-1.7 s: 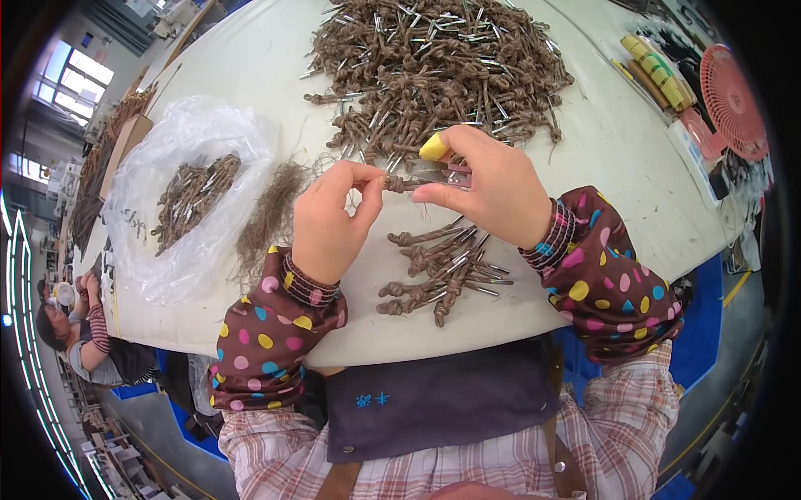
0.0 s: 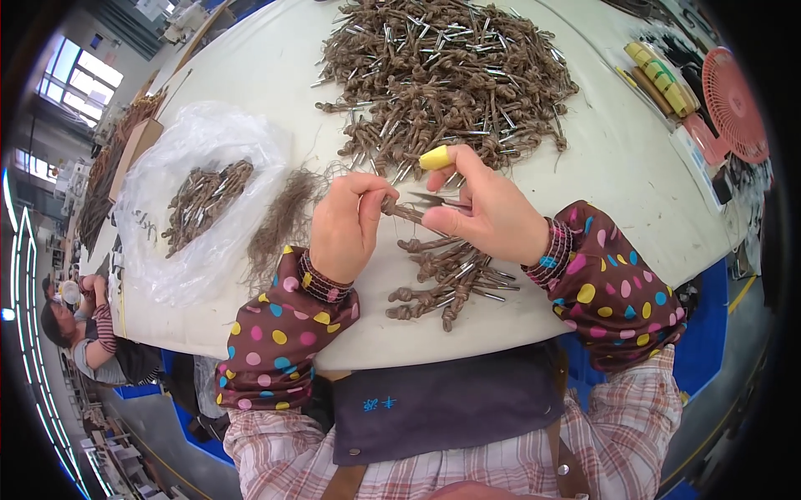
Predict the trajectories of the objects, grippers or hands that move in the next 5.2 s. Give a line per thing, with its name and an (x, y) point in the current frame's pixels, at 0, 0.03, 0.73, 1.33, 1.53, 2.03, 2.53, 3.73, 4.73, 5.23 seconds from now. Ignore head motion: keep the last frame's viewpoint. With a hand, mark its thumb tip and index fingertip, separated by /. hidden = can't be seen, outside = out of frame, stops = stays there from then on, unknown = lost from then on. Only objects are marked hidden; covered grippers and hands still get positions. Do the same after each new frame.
small metal thread snips: (441, 201) (444, 196) (444, 204) (435, 215) (433, 214) (453, 194) (454, 188) (455, 206) (467, 158) (459, 174)
knotted brown cord with metal tips: (408, 214) (411, 216) (413, 231) (396, 234) (398, 212) (415, 206) (422, 212) (407, 192) (436, 198) (429, 207)
left hand: (380, 191)/(377, 183) (382, 191)/(379, 184) (397, 201)/(398, 194) (376, 188)/(373, 184) (358, 180)/(359, 173) (403, 220)/(407, 194) (402, 217)/(403, 211) (401, 203)/(402, 198) (381, 187)/(385, 179) (408, 215)/(428, 192)
right hand: (424, 214)/(436, 192) (424, 212)/(437, 190) (417, 216)/(436, 197) (416, 229)/(421, 201) (415, 237)/(417, 216) (443, 209)/(447, 193) (433, 199)/(439, 186) (426, 215)/(451, 201) (434, 182)/(436, 171) (435, 196)/(426, 173)

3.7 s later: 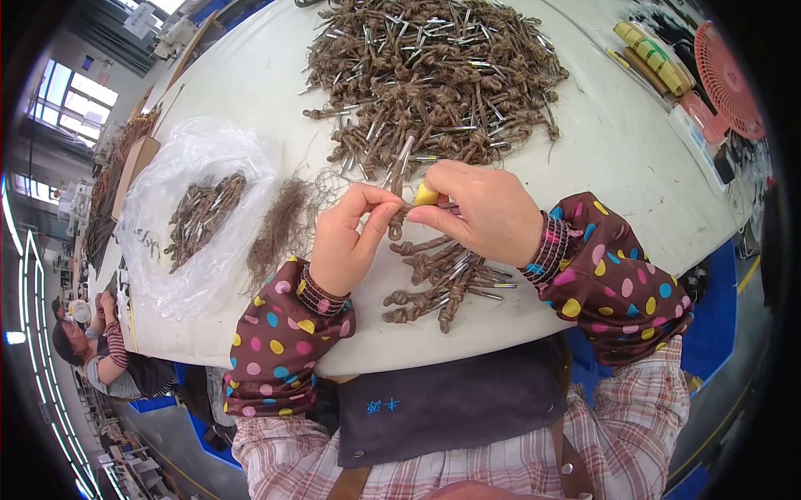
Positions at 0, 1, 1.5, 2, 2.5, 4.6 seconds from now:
small metal thread snips: (444, 205) (454, 155) (446, 173) (446, 172) (443, 168) (445, 241)
knotted brown cord with metal tips: (397, 194) (425, 199) (418, 209) (418, 211) (415, 219) (422, 260)
left hand: (391, 206)/(392, 201) (370, 191)/(374, 183) (397, 218)/(417, 193) (402, 222)/(405, 217) (399, 217)/(404, 221) (397, 196)/(394, 182)
right hand: (415, 217)/(440, 200) (421, 183)/(424, 170) (422, 198)/(413, 174) (419, 197)/(412, 166) (423, 181)/(410, 147) (429, 249)/(429, 233)

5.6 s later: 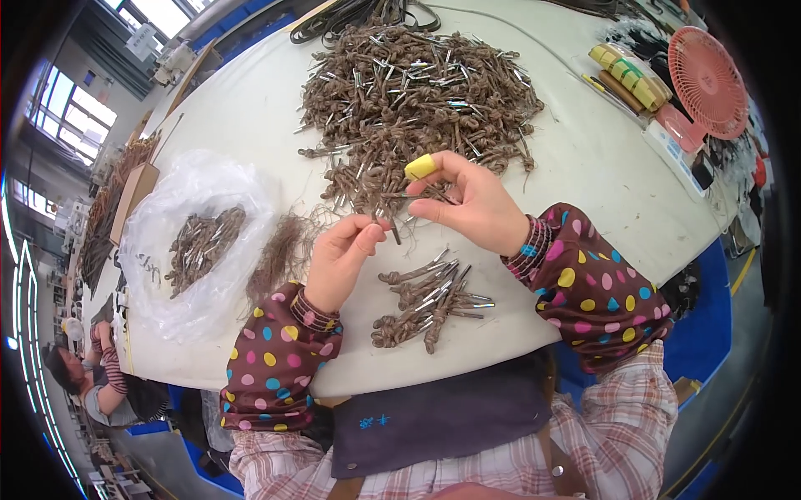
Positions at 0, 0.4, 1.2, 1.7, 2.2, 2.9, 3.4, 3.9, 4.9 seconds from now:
small metal thread snips: (434, 195) (434, 197) (430, 228) (429, 217) (397, 228) (420, 218) (419, 231) (413, 232) (428, 224)
knotted brown cord with metal tips: (389, 216) (394, 206) (398, 219) (392, 223) (390, 229) (395, 212) (388, 241) (389, 243) (411, 255)
left hand: (376, 228)/(385, 230) (382, 230)/(384, 218) (358, 222)/(363, 216) (365, 223)/(364, 217) (375, 228)/(373, 223) (372, 229)/(375, 205) (361, 223)/(353, 222) (383, 234)/(374, 231) (384, 259)/(395, 237)
right hand: (412, 204)/(410, 170) (410, 219)/(407, 197) (418, 235)/(415, 196) (401, 230)/(417, 193) (406, 237)/(419, 224) (407, 229)/(408, 224) (400, 239)/(408, 211) (399, 241)/(419, 224) (420, 244)/(425, 212)

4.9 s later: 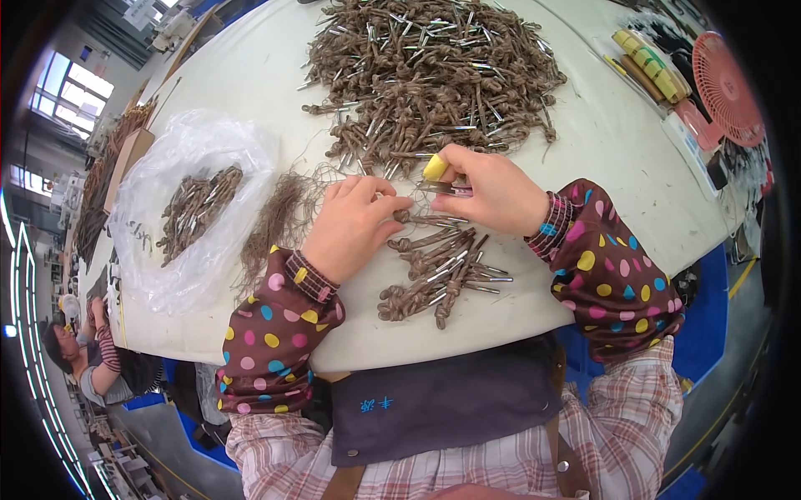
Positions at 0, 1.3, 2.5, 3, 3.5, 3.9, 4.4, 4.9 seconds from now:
small metal thread snips: (444, 187) (448, 168) (450, 181) (435, 204) (456, 182) (440, 184) (440, 163) (447, 162)
knotted brown cord with metal tips: (423, 220) (413, 197) (398, 193) (403, 199) (404, 206) (409, 205) (400, 190) (420, 198)
left hand: (393, 224)/(407, 201) (392, 193)/(393, 180) (390, 197)/(391, 196) (395, 203)/(393, 198) (395, 199)/(397, 199) (400, 207)/(397, 177) (415, 225)/(390, 160) (407, 211)/(407, 199)
right hand: (435, 209)/(441, 175) (422, 181)/(419, 183) (428, 200)/(447, 168) (417, 219)/(437, 197) (425, 204)/(437, 161) (418, 197)/(416, 155) (422, 180)/(431, 137) (424, 179)/(425, 145)

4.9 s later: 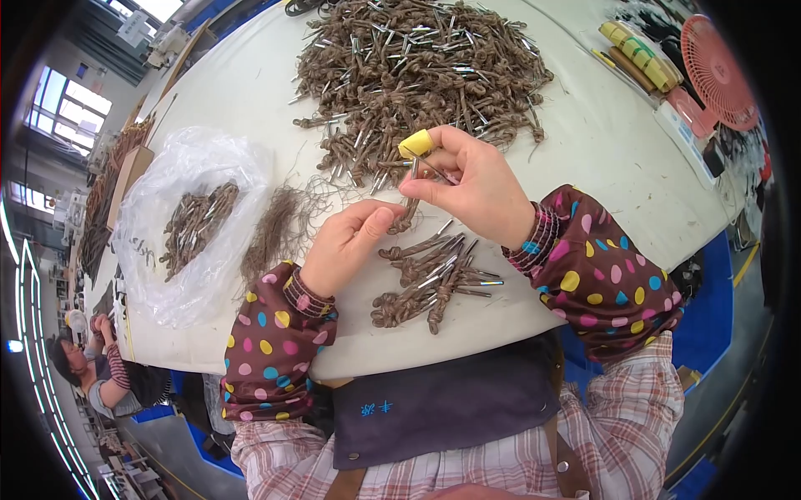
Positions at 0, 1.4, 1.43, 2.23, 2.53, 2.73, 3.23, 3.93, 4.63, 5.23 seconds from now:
small metal thread snips: (432, 169) (433, 174) (433, 173) (428, 211) (428, 211) (427, 215) (432, 202) (467, 190) (432, 173) (432, 195)
knotted brown cord with metal tips: (411, 205) (413, 210) (413, 210) (383, 199) (387, 201) (391, 202) (406, 226) (412, 249) stops
knotted brown cord with metal tips: hidden hidden hidden hidden hidden hidden hidden (425, 177) (411, 196) (405, 208)
left hand: (396, 220)/(397, 207) (399, 225)/(404, 221) (398, 225)/(403, 223) (380, 210)/(379, 209) (386, 214)/(385, 212) (388, 215)/(388, 215) (401, 230)/(401, 227) (413, 201)/(408, 175) (382, 208)/(380, 169) (370, 182)/(375, 181)
right hand: (410, 188)/(410, 154) (411, 193)/(408, 152) (411, 192)/(408, 151) (410, 216)/(428, 201) (405, 225)/(426, 212) (405, 227)/(426, 214) (424, 218)/(423, 185) (471, 196)/(471, 174) (433, 191)/(424, 161) (416, 220)/(412, 172)

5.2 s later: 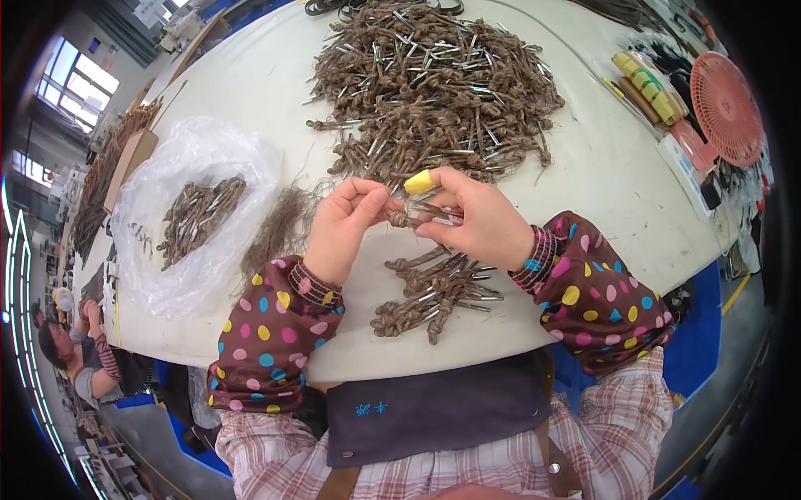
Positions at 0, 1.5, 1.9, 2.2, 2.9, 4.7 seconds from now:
small metal thread snips: (438, 211) (412, 208) (391, 209) (430, 198) (428, 207) (429, 208)
knotted brown cord with metal tips: (411, 221) (398, 219) (397, 223) (397, 211) (399, 207) (401, 214)
left hand: (378, 193)/(383, 193) (370, 209)/(369, 204) (375, 212)/(372, 208) (362, 200)/(366, 201) (379, 216)/(377, 196) (370, 214)/(374, 196)
right hand: (421, 234)/(420, 186) (405, 219)/(424, 192) (401, 218)/(418, 203) (404, 222)/(415, 175) (414, 218)/(421, 222) (413, 221)/(431, 228)

